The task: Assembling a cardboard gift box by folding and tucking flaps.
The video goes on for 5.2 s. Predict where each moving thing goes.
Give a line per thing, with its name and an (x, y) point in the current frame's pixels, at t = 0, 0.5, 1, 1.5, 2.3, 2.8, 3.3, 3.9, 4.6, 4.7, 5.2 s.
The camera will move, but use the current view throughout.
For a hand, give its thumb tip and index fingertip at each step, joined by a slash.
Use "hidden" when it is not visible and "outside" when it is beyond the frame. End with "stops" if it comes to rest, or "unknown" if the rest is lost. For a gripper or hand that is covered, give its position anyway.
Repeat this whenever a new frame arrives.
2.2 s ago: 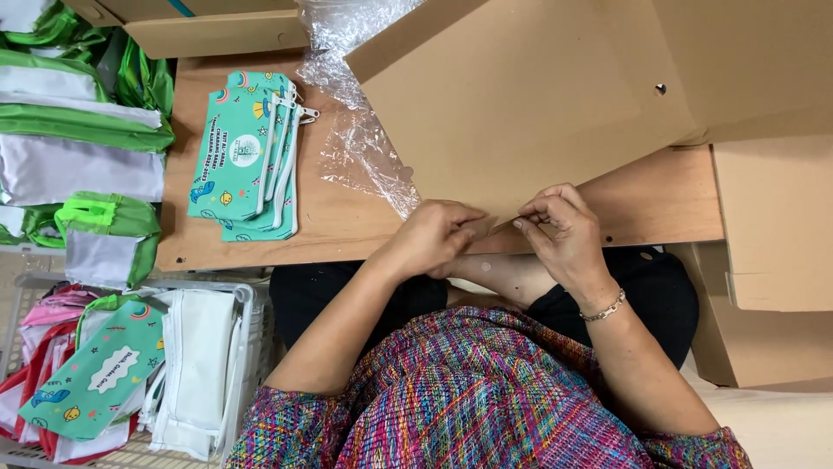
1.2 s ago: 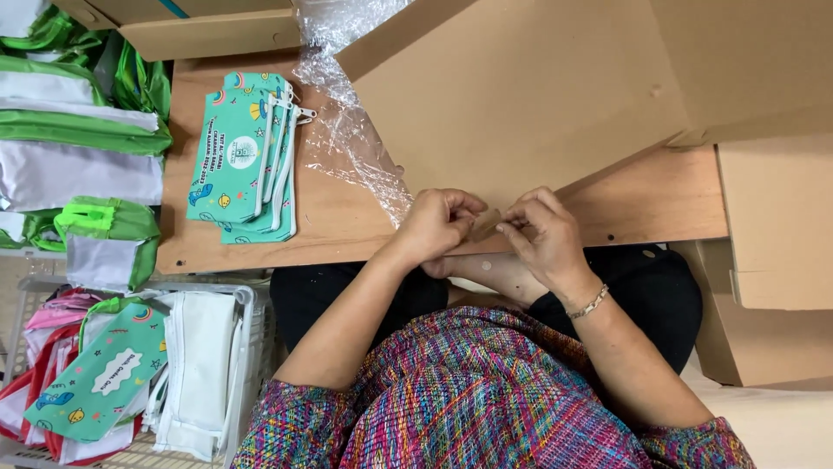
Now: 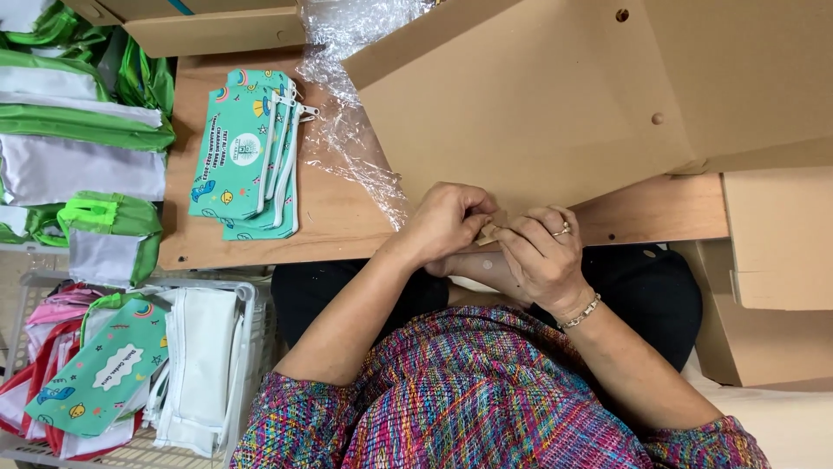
brown cardboard gift box: (579, 98) (584, 104) (581, 104) (586, 103) (585, 107) (590, 106) (592, 105) (592, 103) (595, 97) stops
left hand: (489, 219)/(496, 216) (486, 217)/(491, 220) (484, 218)/(488, 220) (482, 213)/(486, 213) (480, 223)/(491, 223) (476, 229)/(487, 225) (472, 222)/(484, 217) (475, 220)/(486, 217) (468, 213)/(483, 203) (467, 206)/(480, 194) (466, 191)/(471, 184)
right hand: (497, 231)/(497, 235) (487, 230)/(489, 236) (482, 234)/(483, 236) (484, 230)/(482, 231) (476, 237)/(477, 237) (478, 233)/(478, 237) (480, 229)/(479, 232) (481, 227)/(479, 229) (484, 203)/(490, 215) (485, 200)/(488, 214) (492, 181)/(489, 190)

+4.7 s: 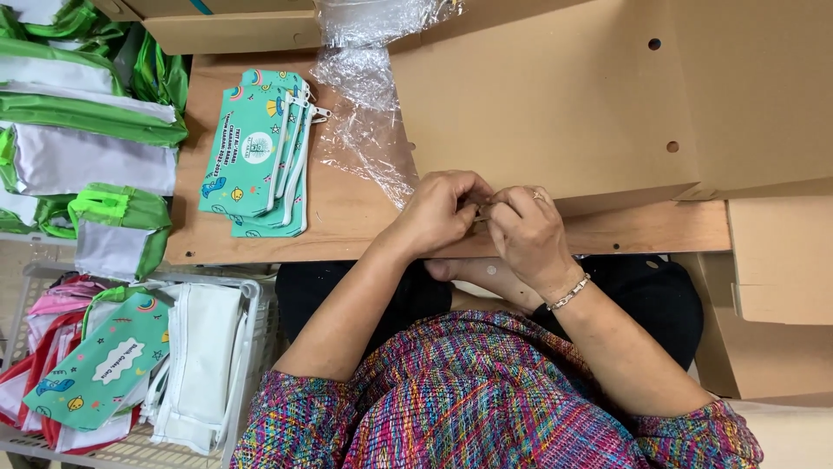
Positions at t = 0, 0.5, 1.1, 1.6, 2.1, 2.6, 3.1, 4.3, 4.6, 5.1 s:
brown cardboard gift box: (605, 107) (605, 100) (609, 100) (613, 100) (615, 101) (617, 103) (620, 121) stops
left hand: (475, 210)/(489, 199) (475, 195)/(480, 188) (486, 202)/(487, 188) (482, 193)/(490, 193) (481, 205)/(485, 202) (470, 216)/(464, 214) (480, 212)/(475, 211) (473, 211)/(478, 210) stops
right hand: (493, 204)/(496, 219) (502, 186)/(499, 194) (495, 192)/(491, 201) (492, 190)/(490, 197) (485, 204)/(487, 213) (507, 235)/(505, 230) (502, 225)/(494, 232) (480, 216)/(476, 220) stops

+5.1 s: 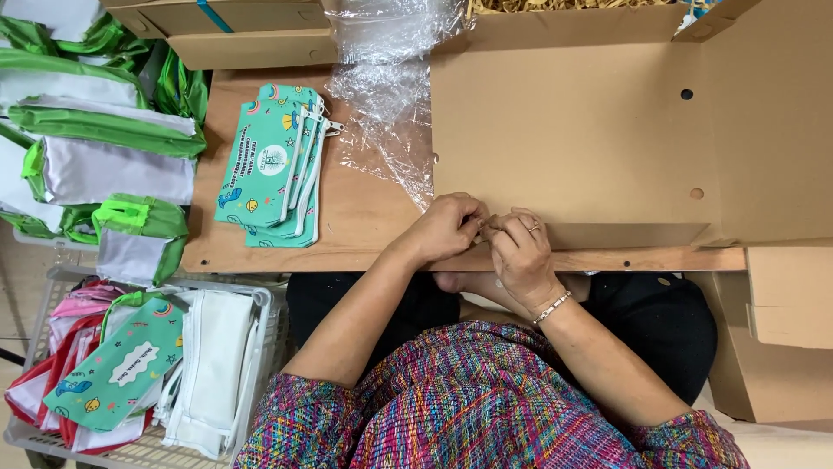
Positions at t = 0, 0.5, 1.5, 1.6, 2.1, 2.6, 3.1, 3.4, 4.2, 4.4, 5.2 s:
left hand: (481, 224)/(485, 225) (480, 239)/(488, 232) (476, 245)/(481, 236) (474, 245)/(482, 236) (478, 242)/(482, 239) (483, 247)/(481, 244) (495, 254)/(486, 253) (492, 240)/(489, 238) (497, 247)/(482, 250) (499, 237)/(481, 246) (484, 265)/(480, 259)
right hand: (487, 228)/(485, 234) (496, 227)/(495, 239) (493, 238)/(500, 246) (493, 245)/(502, 243) (501, 236)/(502, 243) (498, 232)/(496, 236) (508, 234)/(502, 239) (504, 222)/(503, 223) (518, 249)/(517, 244) (518, 249)/(517, 245) (519, 265)/(524, 260)

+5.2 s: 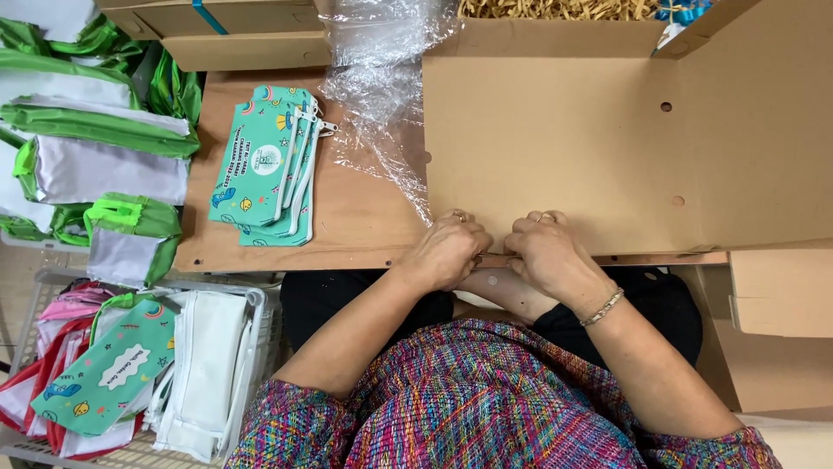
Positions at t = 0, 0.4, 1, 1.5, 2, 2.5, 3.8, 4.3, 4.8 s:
brown cardboard gift box: (627, 143) (627, 143) (631, 150) (634, 145) (643, 141) (649, 145) (667, 144) (674, 143) (666, 146)
left hand: (477, 263)/(474, 257) (440, 191)/(428, 173) (461, 217)/(441, 190) (463, 174)/(445, 169) (487, 168)/(482, 160) (509, 143)/(473, 117) (535, 114)/(487, 98) (514, 102)/(480, 88) (494, 101)/(478, 86)
right hand: (512, 264)/(516, 259) (500, 275)/(512, 257) (509, 286)/(520, 269) (489, 191)/(489, 142) (492, 190)/(489, 175) (499, 176)/(501, 168) stops

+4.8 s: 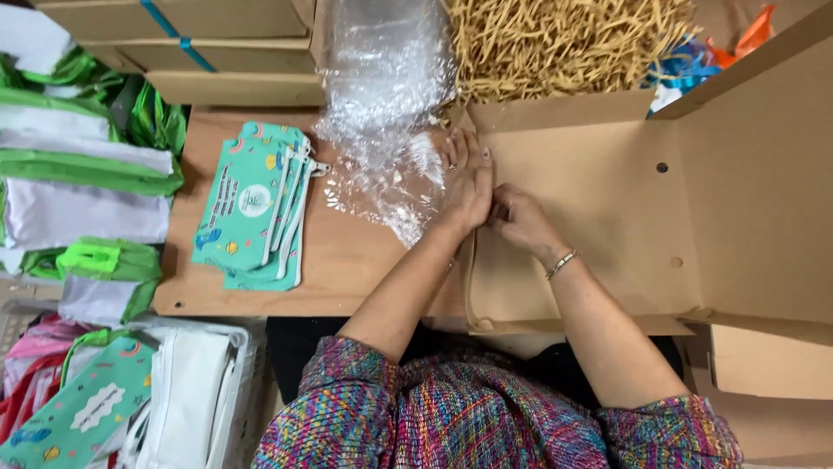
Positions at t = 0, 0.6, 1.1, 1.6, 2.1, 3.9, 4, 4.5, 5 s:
brown cardboard gift box: (653, 206) (626, 210) (638, 212) (644, 211) (653, 213) (610, 169) (605, 164) (608, 177) (620, 187)
left hand: (488, 152)/(471, 132) (491, 246)/(484, 193) (491, 245)/(488, 198) (496, 208)/(456, 167) (477, 146)/(458, 107) (428, 231)/(425, 232) (430, 241)/(422, 248) (447, 241)/(446, 250) (479, 255)/(477, 243)
right hand: (488, 220)/(486, 210) (487, 218)/(480, 200) (493, 216)/(481, 201) (489, 224)/(478, 206) (492, 241)/(487, 225) (732, 197)/(718, 181) (714, 192)/(701, 171) (449, 296)/(456, 265) (464, 300)/(483, 270)

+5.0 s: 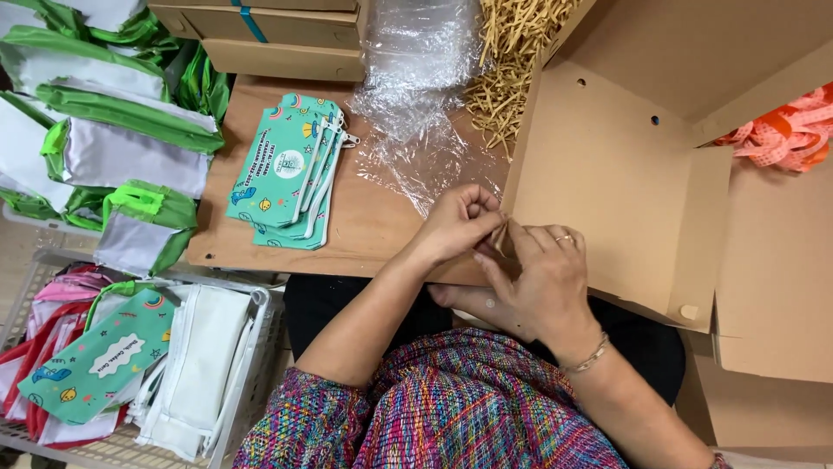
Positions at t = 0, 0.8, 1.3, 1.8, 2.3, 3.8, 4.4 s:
brown cardboard gift box: (638, 150) (648, 149) (649, 149) (662, 147) (660, 149) (651, 153) (650, 152)
left hand: (501, 217)/(499, 208) (496, 226)/(490, 206) (498, 231)/(495, 221) (520, 248)/(527, 238) (522, 243)/(529, 227) (513, 252)/(514, 245) (508, 251)/(507, 241)
right hand: (487, 253)/(506, 226) (532, 219)/(536, 237) (530, 231)/(544, 245) (530, 230)/(526, 237) (525, 249)/(520, 246) (527, 255)/(517, 248) (527, 256)/(519, 253)

